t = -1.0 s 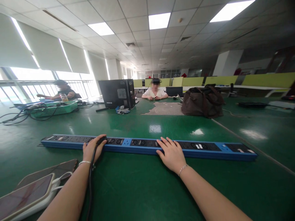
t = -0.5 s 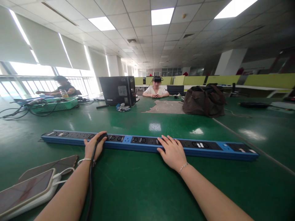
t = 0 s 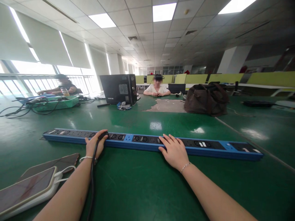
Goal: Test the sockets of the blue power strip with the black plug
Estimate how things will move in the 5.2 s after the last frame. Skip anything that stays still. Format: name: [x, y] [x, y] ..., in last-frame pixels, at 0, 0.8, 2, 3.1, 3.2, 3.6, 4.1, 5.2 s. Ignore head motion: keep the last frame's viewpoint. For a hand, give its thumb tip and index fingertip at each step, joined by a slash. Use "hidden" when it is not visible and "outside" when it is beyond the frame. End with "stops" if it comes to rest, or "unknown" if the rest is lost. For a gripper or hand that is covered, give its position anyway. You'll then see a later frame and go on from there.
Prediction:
black plug with cord: [104, 134] [121, 133] [125, 134] [127, 137] [127, 137] [127, 137] [127, 138] [117, 129]
left hand: [105, 136]/[105, 131] [123, 135]/[123, 130] [126, 136]/[127, 130] [129, 139]/[130, 134] [129, 140]/[129, 134] [129, 139]/[129, 134] [129, 139]/[130, 134] [121, 133]/[120, 128]

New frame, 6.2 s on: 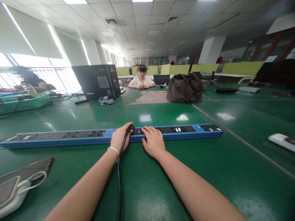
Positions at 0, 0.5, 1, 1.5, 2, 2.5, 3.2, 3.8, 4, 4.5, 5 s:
black plug with cord: [131, 128] [133, 131] [132, 134] [132, 132] [132, 132] [131, 131] [133, 131] [134, 131] [134, 131] [152, 118] [170, 126]
left hand: [131, 130]/[132, 124] [134, 132]/[136, 127] [129, 135]/[131, 125] [129, 135]/[131, 128] [130, 136]/[132, 128] [130, 134]/[132, 127] [130, 135]/[133, 129] [132, 133]/[134, 129] [132, 134]/[134, 129] [138, 136]/[134, 129] [138, 136]/[134, 128]
right hand: [143, 139]/[142, 130] [143, 138]/[142, 128] [132, 140]/[129, 132] [133, 137]/[129, 134] [131, 137]/[130, 132] [132, 135]/[129, 129] [132, 135]/[131, 127] [133, 133]/[131, 127] [134, 133]/[132, 127] [153, 121]/[152, 114] [172, 126]/[168, 122]

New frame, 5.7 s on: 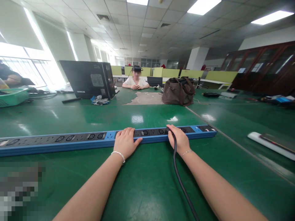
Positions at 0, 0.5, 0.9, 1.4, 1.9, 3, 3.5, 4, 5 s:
black plug with cord: [169, 130] [171, 129] [175, 125] [184, 125] [192, 125] [203, 124] [199, 125] stops
right hand: [170, 132]/[166, 126] [168, 130]/[168, 124] [174, 125]/[172, 123] unknown

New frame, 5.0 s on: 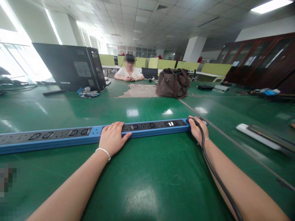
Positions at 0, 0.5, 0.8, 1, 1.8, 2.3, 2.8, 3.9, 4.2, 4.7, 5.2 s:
black plug with cord: [190, 119] [200, 117] [193, 118] [190, 119] [192, 116] [184, 119] [184, 120] [162, 120] stops
right hand: [190, 119]/[187, 117] [204, 116]/[197, 115] unknown

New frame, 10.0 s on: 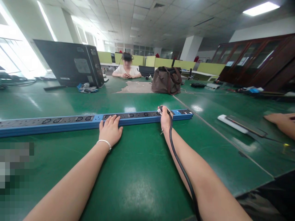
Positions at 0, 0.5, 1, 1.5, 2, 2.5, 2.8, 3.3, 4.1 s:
black plug with cord: [161, 109] [126, 111] [124, 112] [127, 112] [124, 113] [125, 113] [123, 113] stops
left hand: [121, 126]/[119, 117] [116, 125]/[115, 116] stops
right hand: [163, 106]/[159, 107] [122, 109]/[123, 111] [122, 111]/[124, 110] [123, 110]/[125, 111] [121, 112]/[124, 111] [122, 111]/[125, 110] [121, 112]/[125, 110] [121, 113]/[125, 111] [125, 121]/[126, 111]

